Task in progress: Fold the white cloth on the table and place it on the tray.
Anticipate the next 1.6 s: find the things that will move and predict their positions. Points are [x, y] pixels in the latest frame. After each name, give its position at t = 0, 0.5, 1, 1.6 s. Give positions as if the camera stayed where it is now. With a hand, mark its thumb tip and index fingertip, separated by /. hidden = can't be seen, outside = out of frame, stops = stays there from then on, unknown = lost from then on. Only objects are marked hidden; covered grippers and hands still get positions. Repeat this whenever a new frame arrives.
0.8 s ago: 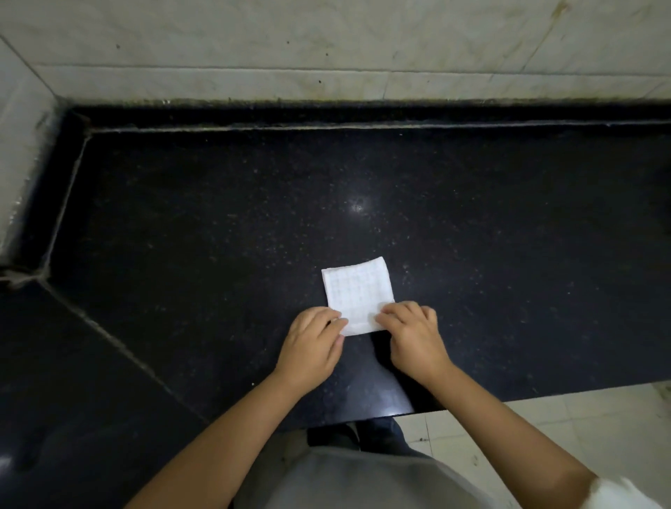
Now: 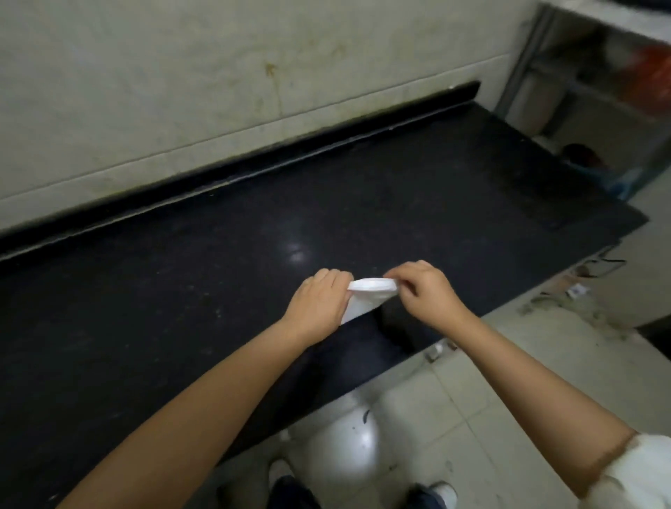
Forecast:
folded white cloth: [368, 295] outside outside outside
left hand: [347, 287]/[346, 284] outside outside outside
right hand: [404, 279]/[386, 277] outside outside outside

